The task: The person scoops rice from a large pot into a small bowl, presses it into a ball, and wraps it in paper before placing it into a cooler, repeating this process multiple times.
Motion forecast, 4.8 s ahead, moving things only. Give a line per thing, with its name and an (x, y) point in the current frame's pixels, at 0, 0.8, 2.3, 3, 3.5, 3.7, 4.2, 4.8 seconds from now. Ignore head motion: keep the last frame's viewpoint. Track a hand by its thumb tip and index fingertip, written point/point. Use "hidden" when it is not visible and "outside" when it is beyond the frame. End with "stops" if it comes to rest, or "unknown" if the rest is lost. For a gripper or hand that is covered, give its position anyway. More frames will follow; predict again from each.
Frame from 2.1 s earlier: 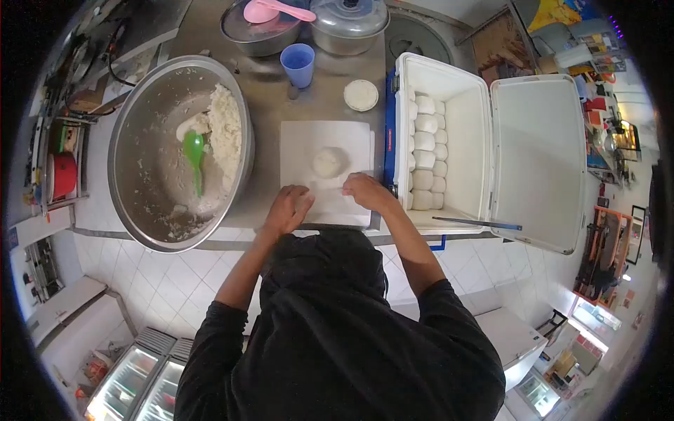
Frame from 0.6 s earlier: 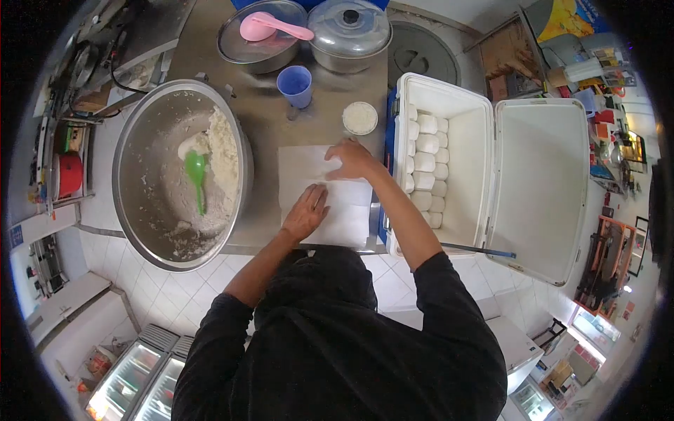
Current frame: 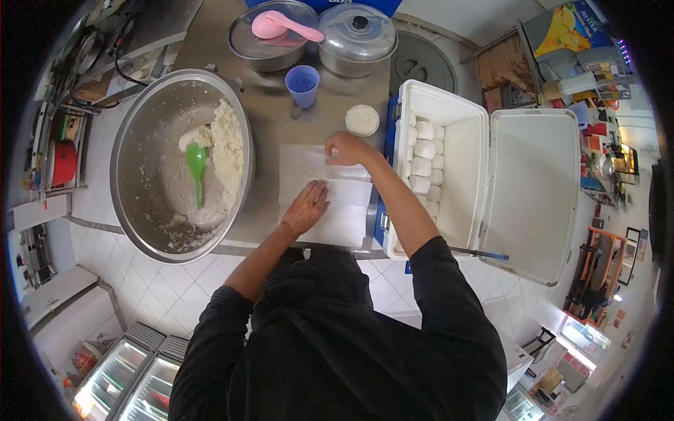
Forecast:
rice ball: (329, 181) (328, 201) (323, 192) (319, 190) (382, 232) (426, 227) (457, 166) (446, 128)
white wrapping paper sheet: (324, 174) (328, 201) (333, 186) (319, 190) (382, 232) (426, 227) (456, 166) (446, 128)
left hand: (327, 203)/(326, 190) (324, 207)/(327, 189) (324, 219)/(323, 204) (314, 214)/(313, 193) (375, 223)/(382, 222) (428, 217)/(428, 220) (443, 141)/(437, 133) (439, 143)/(439, 130)
right hand: (332, 161)/(329, 154) (336, 211)/(337, 201) (308, 205)/(324, 185) (311, 195)/(331, 184) (378, 247)/(398, 221) (425, 240)/(444, 218) (459, 170)/(465, 169) (447, 127)/(452, 128)

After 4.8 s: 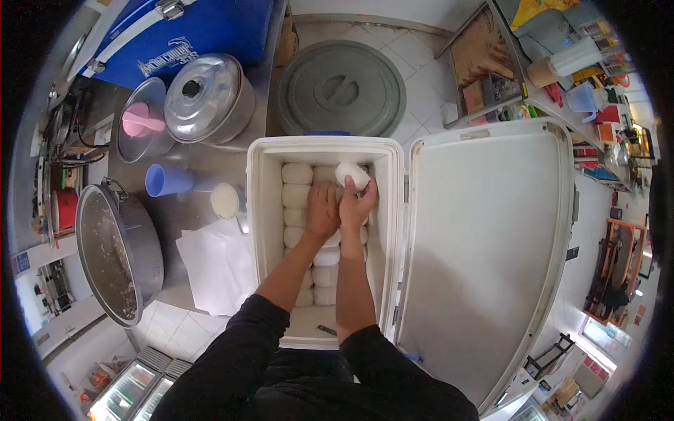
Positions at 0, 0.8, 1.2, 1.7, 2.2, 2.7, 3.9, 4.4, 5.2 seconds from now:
small rice bowl: (225, 200) (225, 200) (225, 200) (225, 200) (225, 200) (210, 263) (205, 298) (208, 289) (204, 277)
rice ball: (352, 176) (327, 177) stops
white wrapping paper sheet: (352, 176) (327, 176) (326, 174) (326, 174) (326, 174) (326, 174) (326, 174) hidden hidden
left hand: (340, 200)/(336, 184) (342, 199)/(334, 172) (276, 235)/(267, 212) (231, 315)/(222, 302) (226, 313)/(215, 290) (185, 283)/(202, 278) (209, 314)/(188, 297) (209, 307)/(200, 293) (209, 309)/(203, 296)
right hand: (346, 178)/(361, 173) (350, 208)/(346, 204) (336, 223)/(337, 215) (340, 236)/(341, 225) (198, 244)/(220, 219) (207, 278)/(214, 255) (230, 360)/(239, 351) (211, 305)/(197, 289) (197, 289)/(191, 271)

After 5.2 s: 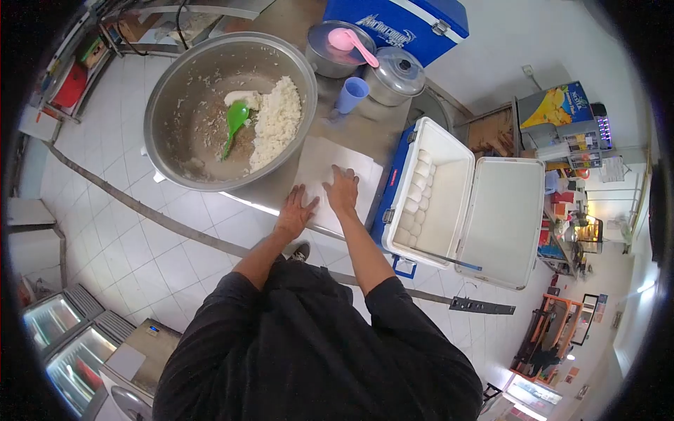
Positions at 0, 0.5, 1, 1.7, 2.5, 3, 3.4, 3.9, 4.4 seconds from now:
small rice bowl: (337, 179) (339, 181) (325, 224) (156, 235) (120, 150) (130, 142) (125, 151) (120, 157) (131, 153)
green rice paddle: (235, 122) (235, 122) (235, 122) (239, 116) (215, 86) (211, 97) (233, 90) (209, 111) (210, 164)
left hand: (312, 215)/(319, 198) (312, 221)/(314, 201) (304, 210)/(314, 207) (135, 224)/(153, 217) (106, 140)/(120, 138) (116, 130)/(131, 131) (112, 142)/(124, 141) (106, 149)/(119, 146) (116, 146)/(126, 145)
right hand: (325, 186)/(334, 167) (331, 192)/(334, 170) (332, 236)/(332, 215) (229, 135)/(234, 129) (210, 96)/(226, 110) (217, 106)/(224, 106) (230, 102)/(239, 101) (220, 118)/(224, 118) (223, 154)/(223, 154)

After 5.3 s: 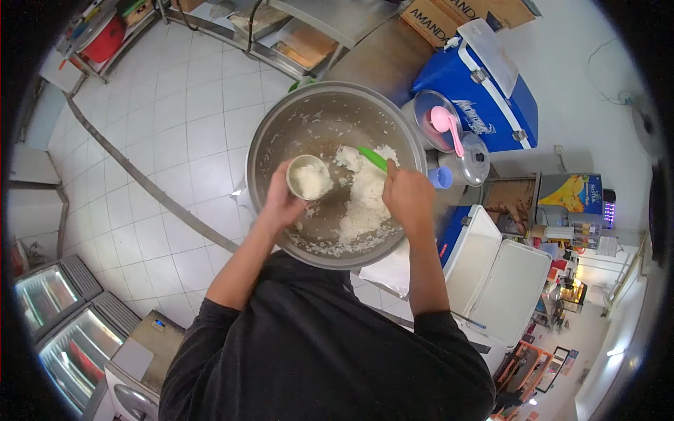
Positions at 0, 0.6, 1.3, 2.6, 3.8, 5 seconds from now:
small rice bowl: (309, 177) (273, 185) (273, 194) (321, 180) (318, 184) (318, 188)
green rice paddle: (373, 159) (331, 189) (342, 204) (326, 177) (326, 183) (339, 185)
left hand: (292, 160)/(311, 158) (253, 166)/(273, 162) (252, 180)/(270, 174) (310, 164)/(325, 168) (306, 169)/(323, 170) (310, 171)/(323, 171)
right hand: (393, 178)/(391, 169) (350, 199)/(349, 196) (360, 209)/(352, 208) (325, 211)/(330, 199) (334, 207)/(333, 189) (339, 205)/(334, 201)

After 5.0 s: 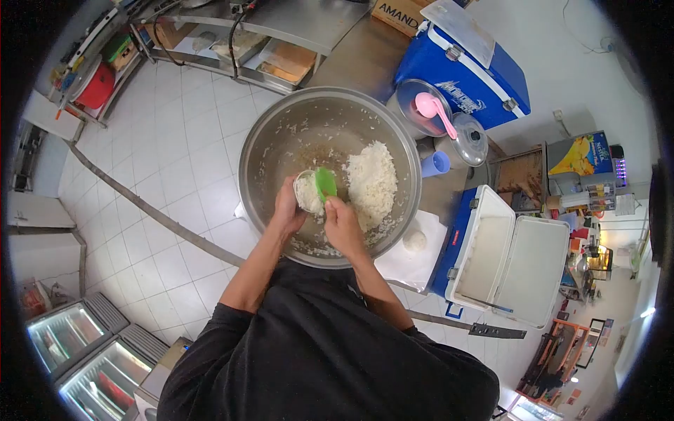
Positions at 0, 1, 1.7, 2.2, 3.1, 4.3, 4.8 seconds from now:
small rice bowl: (309, 192) (314, 188) (320, 191) (309, 182) (424, 244) (448, 204) (448, 204)
green rice paddle: (325, 184) (325, 191) (324, 185) (311, 177) (322, 198) stops
left hand: (298, 177)/(310, 175) (299, 177)/(316, 176) (309, 172)/(326, 172) (298, 168)/(312, 166) (395, 228)/(404, 233) (405, 275)/(404, 260) (402, 270)/(398, 267)
right hand: (328, 204)/(324, 201) (329, 217)/(325, 199) (340, 206)/(336, 200) (323, 198)/(319, 198) (408, 255)/(455, 240) (419, 267)/(419, 266) (422, 265)/(420, 265)

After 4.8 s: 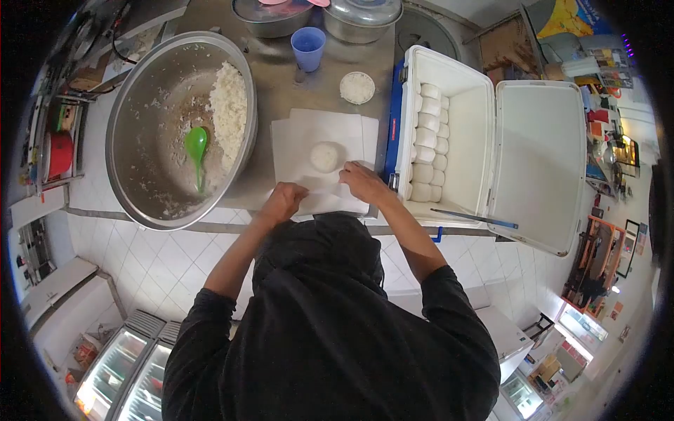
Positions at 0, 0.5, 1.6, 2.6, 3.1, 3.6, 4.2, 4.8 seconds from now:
left hand: (306, 196)/(305, 193) (305, 195)/(307, 192) (296, 146)/(296, 136) (329, 175)/(326, 161) (324, 176)/(322, 163) (318, 175)/(319, 162) (305, 144)/(304, 140) (316, 177)/(306, 156)
right hand: (345, 181)/(345, 181) (309, 108)/(306, 98) (348, 147)/(347, 141) (324, 140)/(325, 133) (331, 166)/(330, 158) (333, 172)/(335, 162) (346, 135)/(347, 130) (315, 175)/(330, 146)

